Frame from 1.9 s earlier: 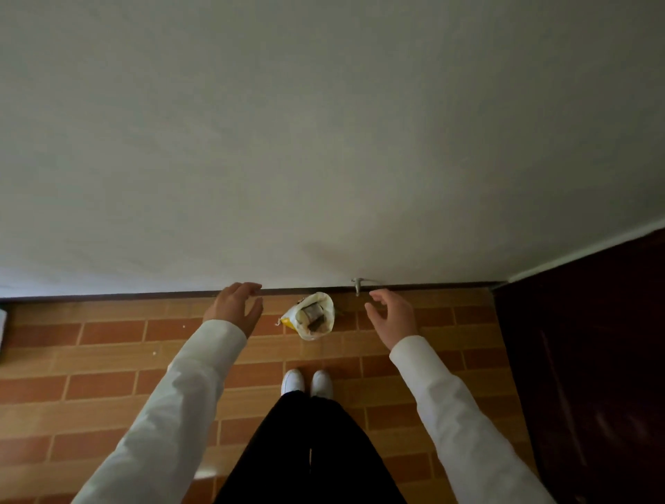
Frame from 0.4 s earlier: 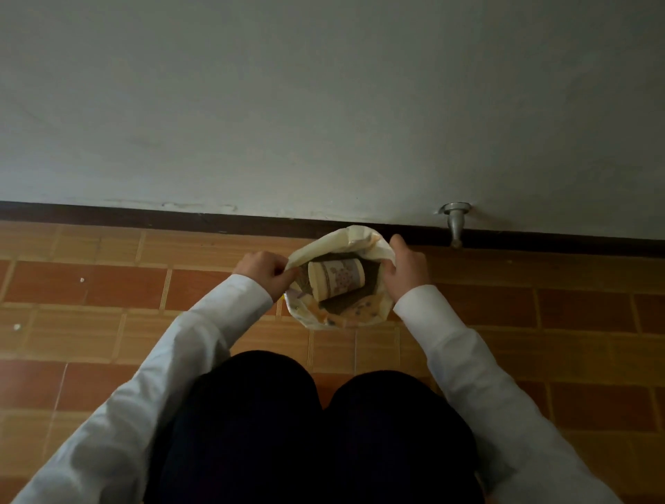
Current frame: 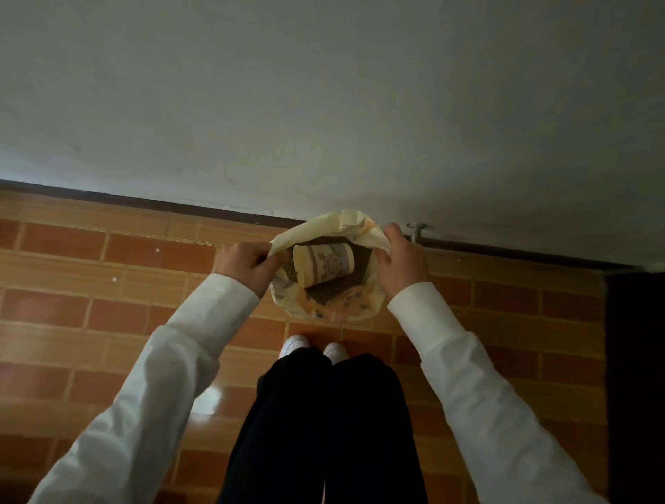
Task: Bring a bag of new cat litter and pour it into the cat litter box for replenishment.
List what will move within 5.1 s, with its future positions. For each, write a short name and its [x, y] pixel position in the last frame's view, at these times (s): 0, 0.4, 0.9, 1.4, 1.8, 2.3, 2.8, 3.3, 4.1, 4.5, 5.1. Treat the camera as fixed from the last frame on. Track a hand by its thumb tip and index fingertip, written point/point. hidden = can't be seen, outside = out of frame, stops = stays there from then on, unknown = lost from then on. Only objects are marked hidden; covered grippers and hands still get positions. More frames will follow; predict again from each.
yellowish bag of cat litter: [329, 266] hidden hidden hidden hidden hidden hidden hidden outside outside outside
patterned paper cup: [324, 263] hidden hidden hidden hidden hidden hidden hidden outside outside outside

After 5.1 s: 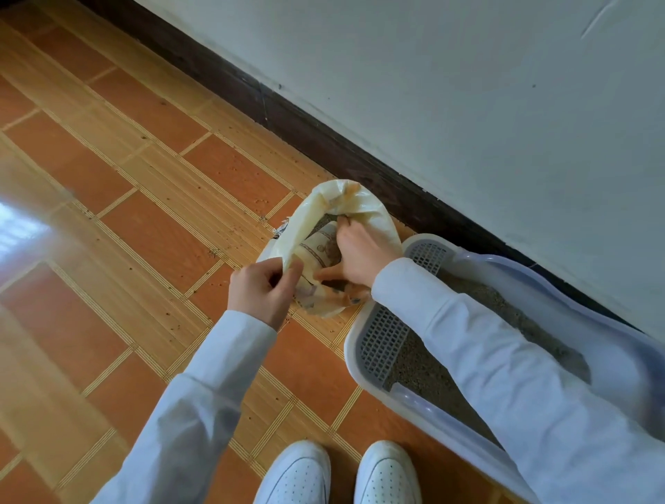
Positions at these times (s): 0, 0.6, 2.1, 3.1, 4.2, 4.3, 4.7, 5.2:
yellowish bag of cat litter: [328, 247] [333, 252] [354, 267] [354, 267] [342, 257] stops
patterned paper cup: [319, 253] [320, 255] [492, 317] [550, 315] [339, 256] [330, 253] [325, 271] [352, 261]
left hand: [299, 261]/[286, 291] [303, 268]/[287, 296] [341, 286]/[330, 305] [342, 286]/[324, 306] [321, 282]/[312, 310] [320, 283]/[308, 314] [315, 282]/[301, 313] [331, 280]/[306, 312]
right hand: [312, 273]/[342, 228] [332, 266]/[338, 218] [478, 336]/[513, 294] [528, 343]/[572, 280] [329, 279]/[354, 225] [327, 281]/[340, 223] [326, 292]/[335, 245] [360, 266]/[361, 251]

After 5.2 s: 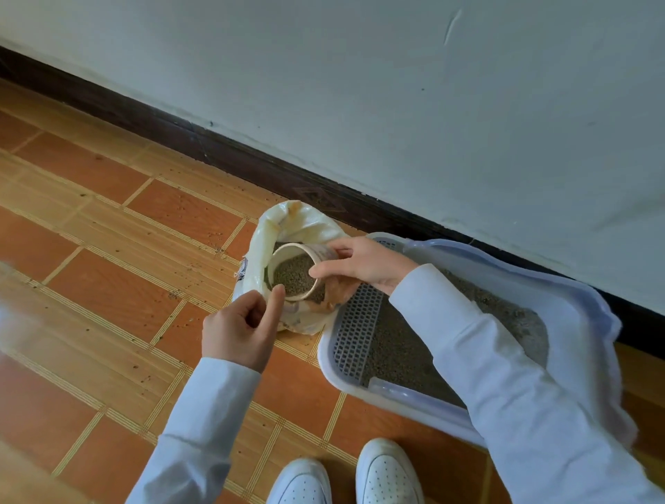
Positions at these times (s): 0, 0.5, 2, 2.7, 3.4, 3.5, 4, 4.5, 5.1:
yellowish bag of cat litter: [294, 265] [299, 277] [299, 277] [299, 277] [277, 266] [279, 265] [291, 264] [294, 268] [308, 268]
patterned paper cup: [301, 270] [435, 267] [618, 330] [504, 273] [284, 255] [284, 257] [280, 280] [299, 269] [417, 263]
left hand: [281, 291]/[267, 328] [390, 322]/[389, 309] [431, 325]/[425, 313] [376, 289]/[386, 275] [242, 265]/[230, 291] [243, 267]/[232, 294] [265, 275]/[253, 298] [260, 271]/[250, 295] [271, 258]/[250, 259]
right hand: [309, 273]/[311, 259] [446, 282]/[436, 267] [575, 357]/[645, 304] [476, 294]/[525, 246] [280, 290]/[292, 216] [281, 290]/[293, 219] [286, 297]/[280, 246] [295, 277]/[311, 236] [420, 271]/[425, 244]

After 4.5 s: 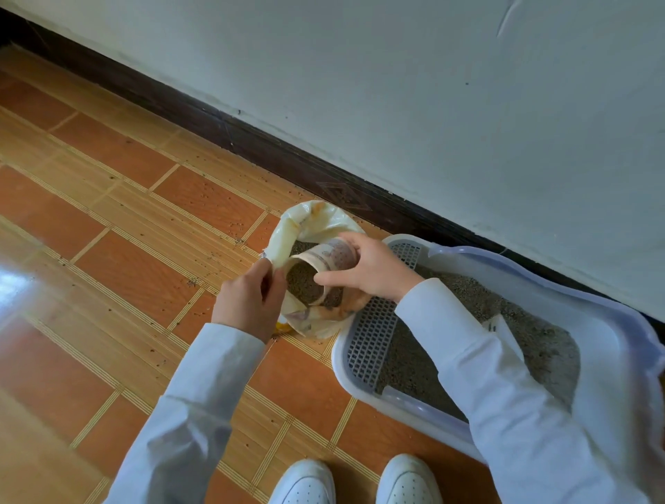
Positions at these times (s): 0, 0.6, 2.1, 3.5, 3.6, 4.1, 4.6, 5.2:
yellowish bag of cat litter: [315, 268] [329, 269] [329, 269] [301, 265] [299, 265] [250, 283] [246, 292] [215, 305]
patterned paper cup: [320, 269] [447, 274] [528, 300] [292, 273] [288, 273] [257, 285] [250, 291] [225, 307]
left hand: [279, 268]/[268, 291] [292, 256]/[271, 255] [349, 274]/[350, 276] [252, 288]/[238, 308] [245, 287]/[233, 307] [183, 286]/[179, 306] [195, 311]/[192, 342] [142, 316]/[154, 334]
right hand: [315, 277]/[333, 235] [450, 282]/[455, 253] [500, 323]/[539, 256] [285, 287]/[294, 245] [283, 278]/[294, 245] [286, 241]/[304, 225] [283, 256]/[295, 260] [265, 262]/[280, 265]

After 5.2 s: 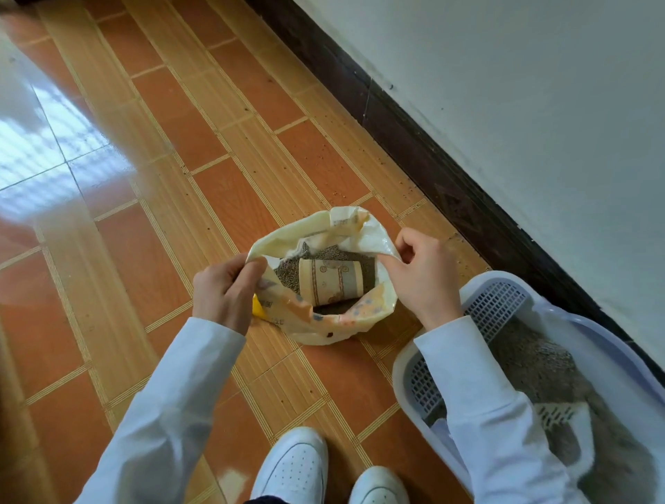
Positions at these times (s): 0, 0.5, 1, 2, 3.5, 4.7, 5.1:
yellowish bag of cat litter: [324, 275] [312, 229] hidden hidden hidden hidden hidden
patterned paper cup: [330, 281] [315, 222] hidden hidden hidden hidden hidden
left hand: [260, 258]/[259, 276] [198, 198]/[202, 241] unknown
right hand: [378, 252]/[393, 262] [399, 189]/[422, 202] unknown

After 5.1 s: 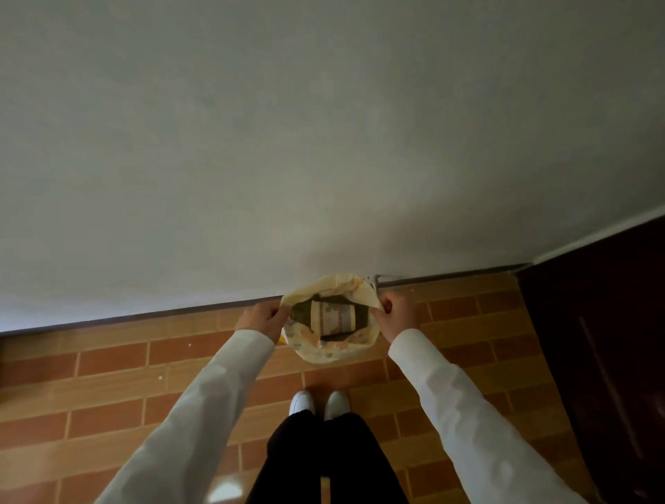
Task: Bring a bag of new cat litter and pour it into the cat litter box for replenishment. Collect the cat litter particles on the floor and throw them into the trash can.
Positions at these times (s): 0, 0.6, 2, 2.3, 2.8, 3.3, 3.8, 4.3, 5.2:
left hand: [286, 306]/[285, 323] [302, 308]/[302, 317] [276, 298]/[271, 282] [229, 349]/[227, 312] outside unknown
right hand: [372, 309]/[375, 309] [350, 306]/[353, 307] [375, 285]/[381, 258] [396, 300]/[398, 252] [234, 385]/[227, 314] outside unknown

